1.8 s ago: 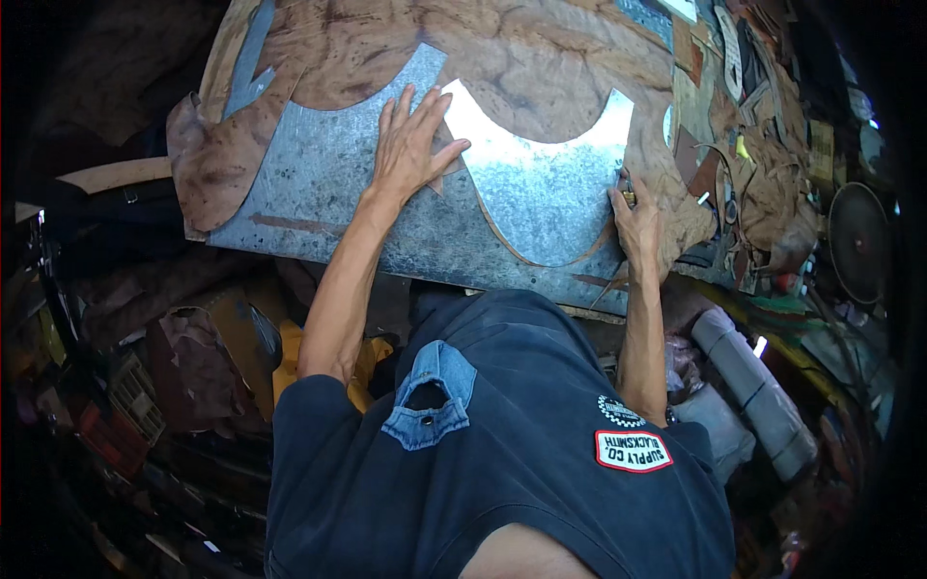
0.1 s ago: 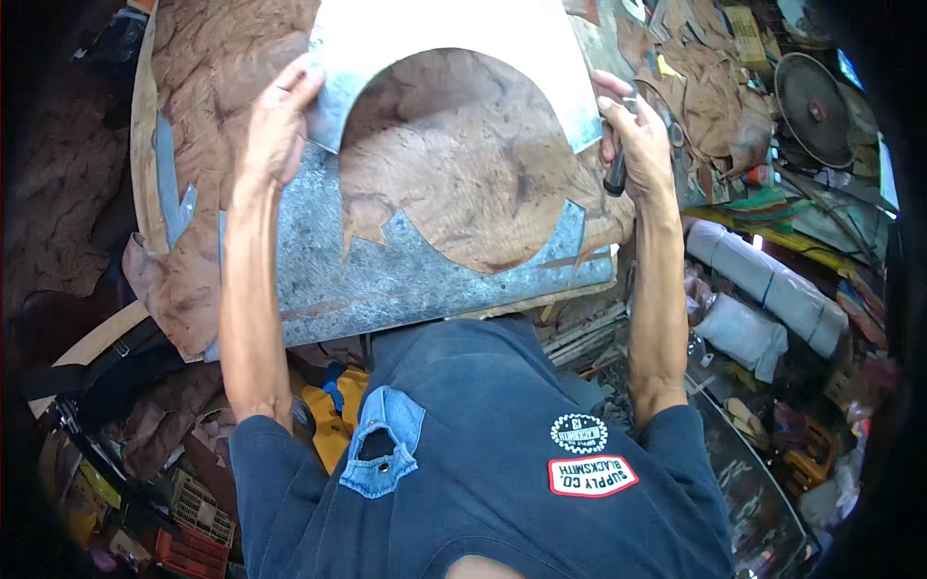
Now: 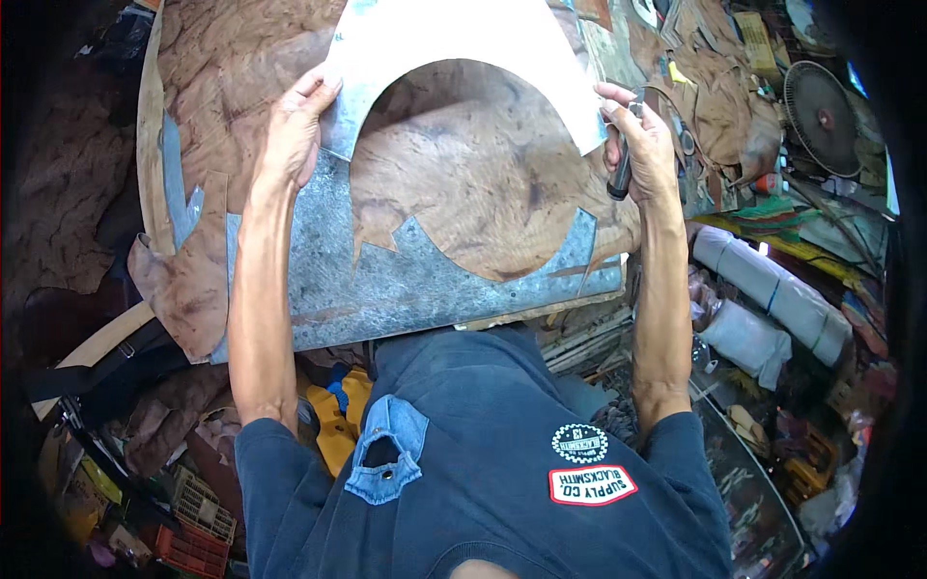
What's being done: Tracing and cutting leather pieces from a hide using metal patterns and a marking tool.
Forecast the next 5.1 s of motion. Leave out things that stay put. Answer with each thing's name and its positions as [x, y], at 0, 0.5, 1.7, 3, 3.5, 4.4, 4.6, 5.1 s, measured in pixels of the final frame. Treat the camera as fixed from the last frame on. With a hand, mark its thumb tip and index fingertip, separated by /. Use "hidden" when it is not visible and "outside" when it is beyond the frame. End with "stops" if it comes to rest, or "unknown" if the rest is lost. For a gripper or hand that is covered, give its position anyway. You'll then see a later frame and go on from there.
curved metal pattern: [456, 22] [551, 139] [485, 97] [482, 107] [492, 96] [510, 102] [481, 103] [537, 96]
dark-handled cutting knife: [624, 159] [648, 252] [590, 235] [580, 252] [585, 222] [605, 235] [573, 228] [641, 224]
large brown leather hide: [427, 116] [427, 116] [427, 116] [115, 213] [323, 79] [329, 109] [311, 98] [379, 84]
left hand: [332, 81]/[342, 62] [358, 60]/[343, 31] [345, 241]/[336, 219] [49, 330]/[34, 305] [207, 239]/[204, 216] [222, 292]/[206, 273] [210, 296]/[185, 281] [353, 218]/[337, 180]
right hand: [606, 107]/[597, 89] [632, 224]/[628, 216] [571, 198]/[577, 180] [563, 219]/[577, 193] [567, 203]/[578, 179] [587, 221]/[600, 200] [559, 208]/[571, 184] [635, 191]/[636, 166]

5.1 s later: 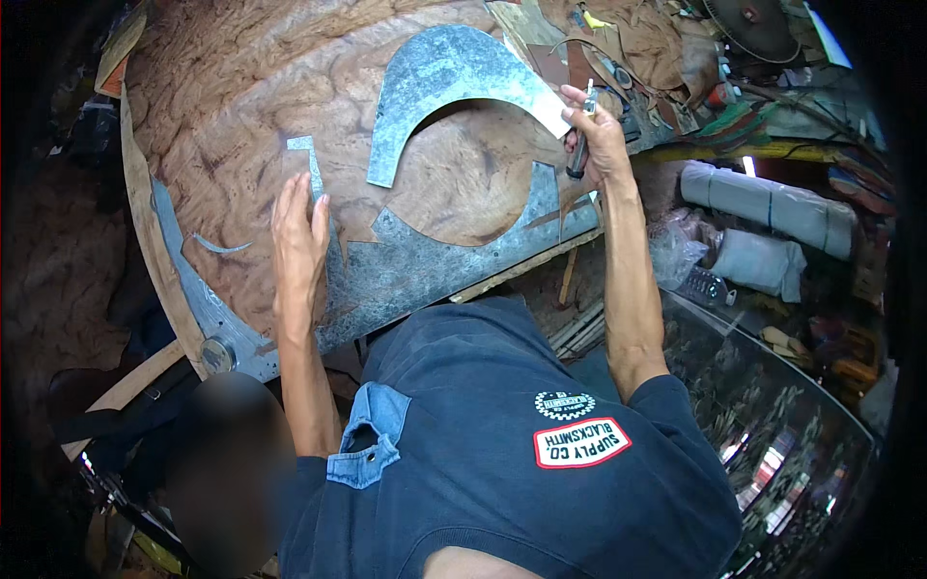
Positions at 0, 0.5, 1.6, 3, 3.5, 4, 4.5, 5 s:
curved metal pattern: [452, 65] [440, 76] [412, 86] [405, 157] [339, 106] [430, 169] [438, 175] [432, 177]
dark-handled cutting knife: [582, 142] [580, 157] [566, 179] [633, 242] [581, 139] [518, 201] [525, 211] [509, 193]
large brown leather hide: [319, 98] [319, 98] [298, 117] [327, 104] stops
left hand: [324, 203]/[305, 176] [379, 237]/[353, 218] [341, 248]/[327, 233] [351, 182]/[332, 116] [236, 113]/[237, 94] [318, 165]/[305, 152] [351, 180]/[304, 155] [346, 176]/[306, 149]
right hand: [563, 112]/[560, 94] [555, 134]/[548, 119] [552, 151]/[543, 139] [630, 196]/[619, 160] [538, 105]/[557, 65] [488, 181]/[496, 155] [497, 185]/[509, 149] [490, 190]/[506, 151]

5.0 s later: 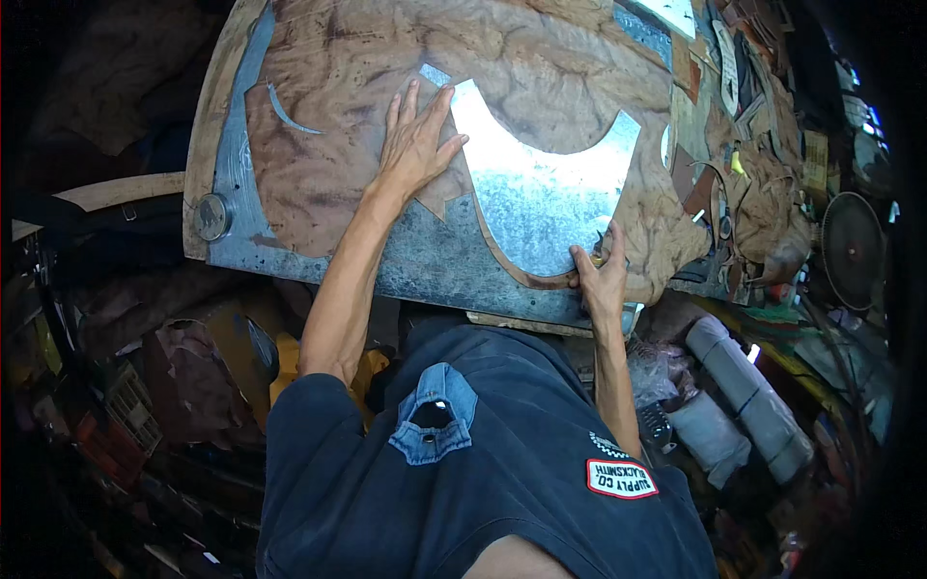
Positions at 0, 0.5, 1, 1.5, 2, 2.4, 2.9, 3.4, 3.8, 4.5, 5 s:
curved metal pattern: [542, 200] [544, 204] [535, 190] [520, 188] [537, 189] [538, 193] [545, 198] [533, 197] [533, 193] [535, 201] [555, 204]
dark-handled cutting knife: [589, 261] [594, 261] [590, 247] [539, 224] [453, 105] [443, 106] [442, 115] [445, 163] [465, 211] [500, 268] [525, 274]
left hand: [467, 138]/[449, 86] [467, 144]/[451, 90] [459, 133]/[440, 75] [452, 145]/[453, 123] [523, 126]/[497, 103] [522, 136]/[495, 104] [524, 137]/[500, 111] [464, 131]/[453, 123] [458, 172]/[465, 131] [470, 174]/[476, 139] [523, 244]/[533, 181]
right hand: [578, 248]/[611, 223] [573, 253]/[611, 228] [569, 241]/[608, 215] [533, 226]/[535, 201] [438, 118]/[443, 107] [436, 116]/[436, 97] [439, 123]/[443, 107] [453, 173]/[457, 158] [469, 222]/[472, 203] [504, 275]/[505, 260] [532, 286]/[530, 269]

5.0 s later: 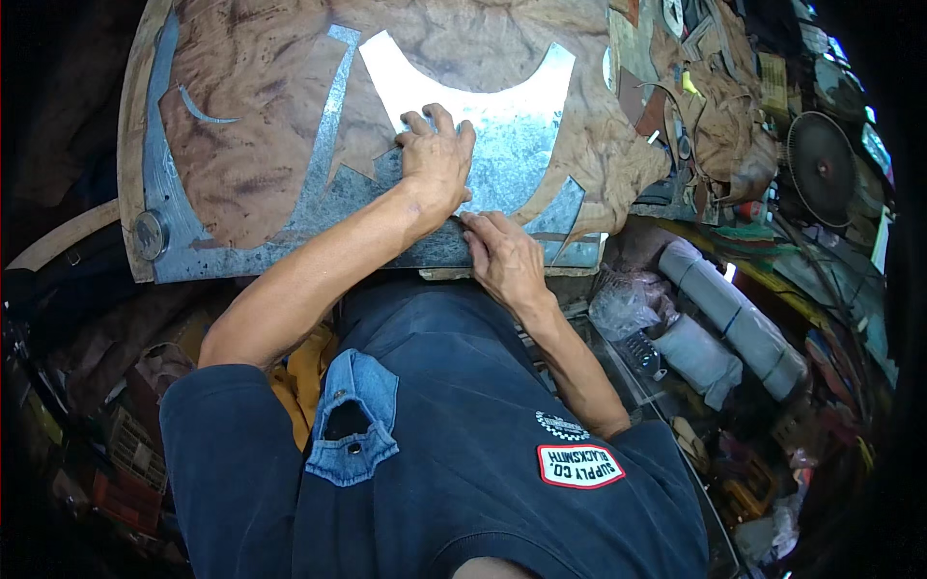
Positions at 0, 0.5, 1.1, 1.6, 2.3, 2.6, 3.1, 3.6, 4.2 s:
dark-handled cutting knife: [463, 223] [502, 222] [517, 214] [530, 199] [581, 249] [552, 259] hidden hidden [535, 331]
thin curved leather strip: hidden [485, 227] [485, 227] [485, 227] [485, 227] [485, 227] [516, 308] hidden hidden
pointed leather offcut: [359, 145] [359, 145] [359, 145] [359, 145] [359, 145] [359, 145] [359, 145] [347, 149] [497, 282]
left hand: [458, 191]/[457, 121] [460, 195]/[458, 126] [462, 192]/[462, 125] [462, 190]/[461, 125] [468, 187]/[472, 120] [469, 193]/[464, 130] [451, 181]/[452, 129] [440, 160]/[440, 122] [443, 131]/[439, 117]
right hand: [474, 236]/[467, 217] [518, 236]/[504, 222] [546, 219]/[526, 207] [561, 197]/[539, 191] [580, 264]/[583, 244] [547, 270]/[544, 242] [545, 361]/[548, 334] [364, 227]/[355, 188] [513, 338]/[522, 303]

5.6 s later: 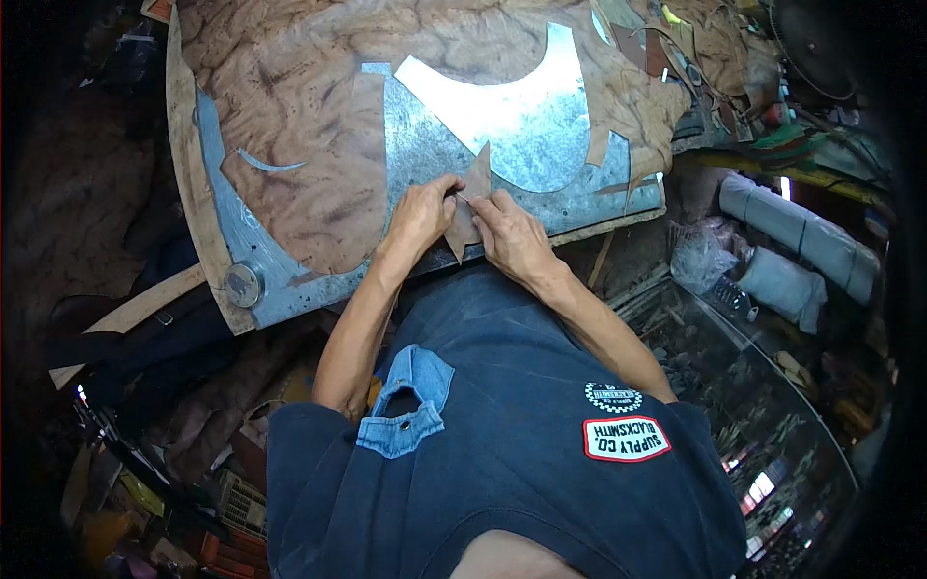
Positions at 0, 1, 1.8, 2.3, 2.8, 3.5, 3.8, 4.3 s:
dark-handled cutting knife: [469, 207] [508, 264] [633, 280] [675, 203] [403, 51] [398, 54] [408, 46] [420, 34]
pointed leather offcut: [469, 206] [477, 219] [593, 259] hidden hidden hidden hidden hidden
left hand: [454, 200]/[457, 181] [457, 205]/[461, 191] [516, 189]/[522, 166] [461, 96]/[443, 76] [461, 110]/[423, 73] [458, 105]/[422, 71] stops
right hand: [481, 221]/[475, 201] [512, 273]/[511, 257] [616, 271]/[616, 264] [672, 177]/[671, 169] [419, 41]/[406, 41] [406, 48]/[395, 51] [415, 42]/[404, 45] [428, 27]/[416, 29]

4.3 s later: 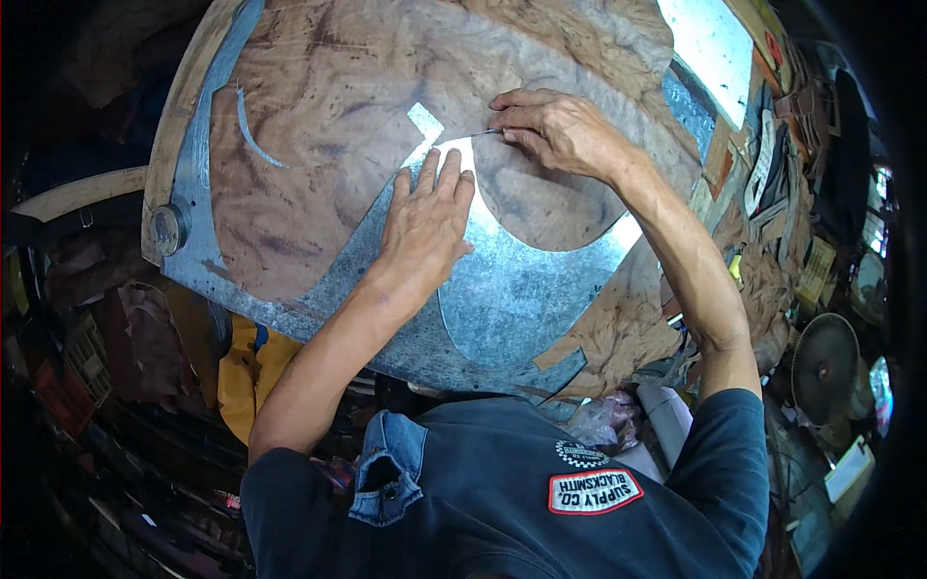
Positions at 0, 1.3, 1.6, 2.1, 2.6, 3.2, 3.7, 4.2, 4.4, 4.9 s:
curved metal pattern: [510, 289] [489, 296] [494, 297] [502, 291] [502, 288] [507, 285] [510, 284] [510, 275] [515, 285] [522, 300]
dark-handled cutting knife: [497, 132] [472, 168] [480, 190] [522, 244] [567, 254] [616, 239] [637, 207] [661, 185] [668, 196] [668, 230]
left hand: [466, 242]/[466, 175] [457, 263]/[455, 172] [459, 262]/[460, 172] [467, 262]/[470, 177] [477, 259]/[478, 173] [481, 255]/[485, 172] [482, 250]/[491, 169] [488, 242]/[500, 159] [497, 252]/[510, 172] [608, 273]/[640, 238]
right hand: [513, 133]/[500, 120] [476, 174]/[479, 155] [485, 199]/[490, 180] [533, 258]/[530, 239] [588, 267]/[574, 252] [634, 241]/[617, 229] [655, 210]/[643, 200] [667, 188]/[659, 182] [678, 206]/[669, 197] [672, 241]/[671, 225]

